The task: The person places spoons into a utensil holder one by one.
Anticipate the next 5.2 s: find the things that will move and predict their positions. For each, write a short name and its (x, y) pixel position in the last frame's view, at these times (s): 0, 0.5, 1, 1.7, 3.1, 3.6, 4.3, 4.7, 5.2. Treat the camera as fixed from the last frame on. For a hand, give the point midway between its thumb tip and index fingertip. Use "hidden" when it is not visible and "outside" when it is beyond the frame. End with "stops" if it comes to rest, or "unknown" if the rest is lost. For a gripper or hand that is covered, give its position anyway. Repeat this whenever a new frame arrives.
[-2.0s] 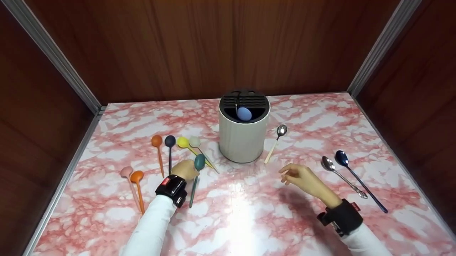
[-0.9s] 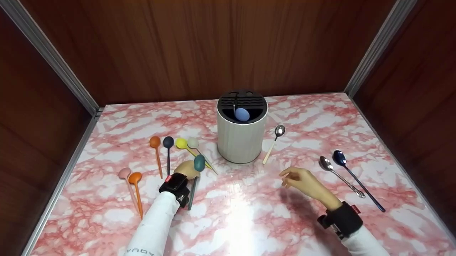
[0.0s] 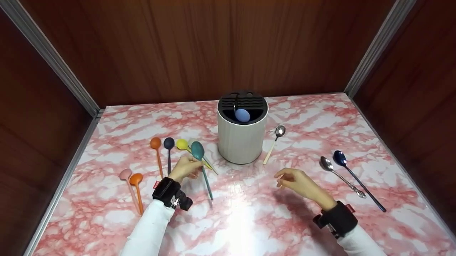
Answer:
teal plastic spoon: (203, 169) (217, 165) (224, 164) (234, 168) (242, 173) (248, 167) (261, 142) (262, 124) (260, 110)
left hand: (207, 162) (219, 158) (226, 156) (236, 161) (244, 169) (234, 173) (223, 177) (222, 179) (220, 180)
right hand: (280, 177) (269, 176) (261, 176) (249, 178) (248, 182) (253, 177) (264, 154) (266, 137) (264, 122)

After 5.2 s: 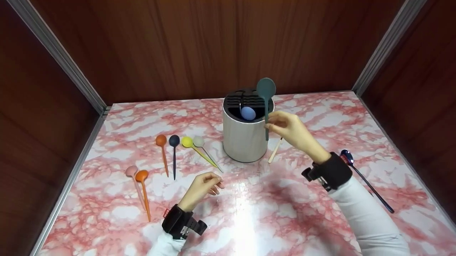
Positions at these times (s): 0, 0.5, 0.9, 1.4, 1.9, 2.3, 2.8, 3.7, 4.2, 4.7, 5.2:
teal plastic spoon: (266, 108) (266, 89) (263, 84) (259, 84) (258, 91) (258, 112) stops
left hand: (225, 178) (225, 178) (224, 179) (224, 179) (226, 179) (224, 179) (223, 179) (223, 178) (221, 177) (214, 169) (207, 164)
right hand: (270, 120) (270, 103) (267, 97) (264, 97) (263, 104) (264, 106) (269, 111) (276, 130) (277, 141) (276, 150) (279, 159)

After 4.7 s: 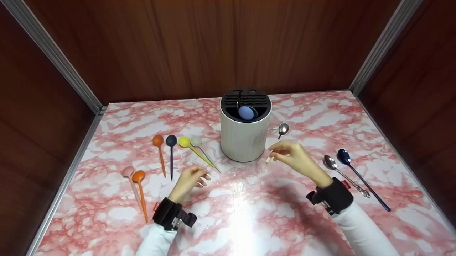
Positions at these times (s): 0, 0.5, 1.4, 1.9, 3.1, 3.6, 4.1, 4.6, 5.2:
navy plastic spoon: (171, 156) (171, 156) (171, 156) (171, 156) (173, 154) (178, 157) (178, 154) (182, 149) (194, 147)
left hand: (211, 169) (204, 164) (183, 153) (179, 150) (178, 155) (184, 156) (182, 155) (187, 148) (199, 147)
right hand: (273, 150) (276, 158) (284, 174) (291, 178) (294, 179) (293, 181) stops

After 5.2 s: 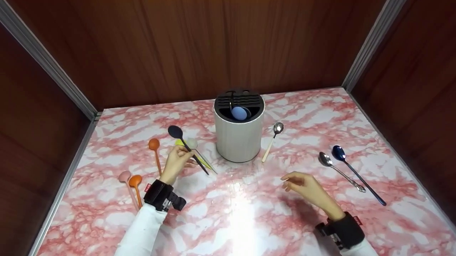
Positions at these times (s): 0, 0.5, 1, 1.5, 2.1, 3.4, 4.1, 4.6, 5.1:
navy plastic spoon: (188, 149) (195, 152) (202, 156) (213, 158) (220, 160) (230, 161) (245, 148) (251, 138) (259, 123)
left hand: (195, 149) (204, 151) (210, 154) (220, 156) (229, 157) (230, 164) (217, 168) (212, 169) (206, 172)
right hand: (287, 180) (283, 179) (273, 175) (257, 172) (243, 171) (243, 170) (255, 160) (261, 150) (266, 138)

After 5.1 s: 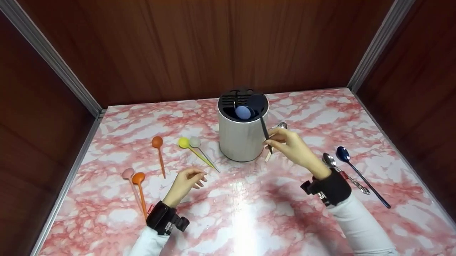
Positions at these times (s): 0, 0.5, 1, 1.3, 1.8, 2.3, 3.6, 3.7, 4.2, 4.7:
navy plastic spoon: (263, 123) (267, 101) (259, 86) (255, 81) (248, 85) (247, 97) (258, 109) stops
left hand: (209, 171) (206, 173) (204, 173) (203, 174) (200, 175) (200, 176) (197, 171) (196, 171) (192, 168) (181, 160)
right hand: (270, 137) (272, 116) (266, 101) (261, 97) (258, 98) (258, 103) (271, 126) (271, 129) (274, 148) (277, 157)

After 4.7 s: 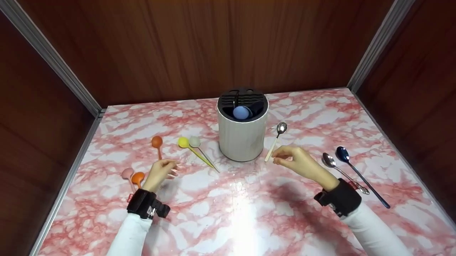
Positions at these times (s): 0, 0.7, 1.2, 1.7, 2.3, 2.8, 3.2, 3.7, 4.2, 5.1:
burnt-orange plastic spoon: (160, 155) (160, 155) (160, 155) (160, 155) (160, 155) (168, 158) (172, 158) (168, 152) (176, 150) (187, 149)
left hand: (180, 160) (171, 155) (167, 155) (164, 159) (164, 160) (176, 162) (179, 157) (177, 156) (183, 152) (193, 147)
right hand: (276, 157) (281, 164) (284, 167) (286, 168) (287, 169) (287, 170) (288, 171) (288, 172) (285, 173) (281, 175)

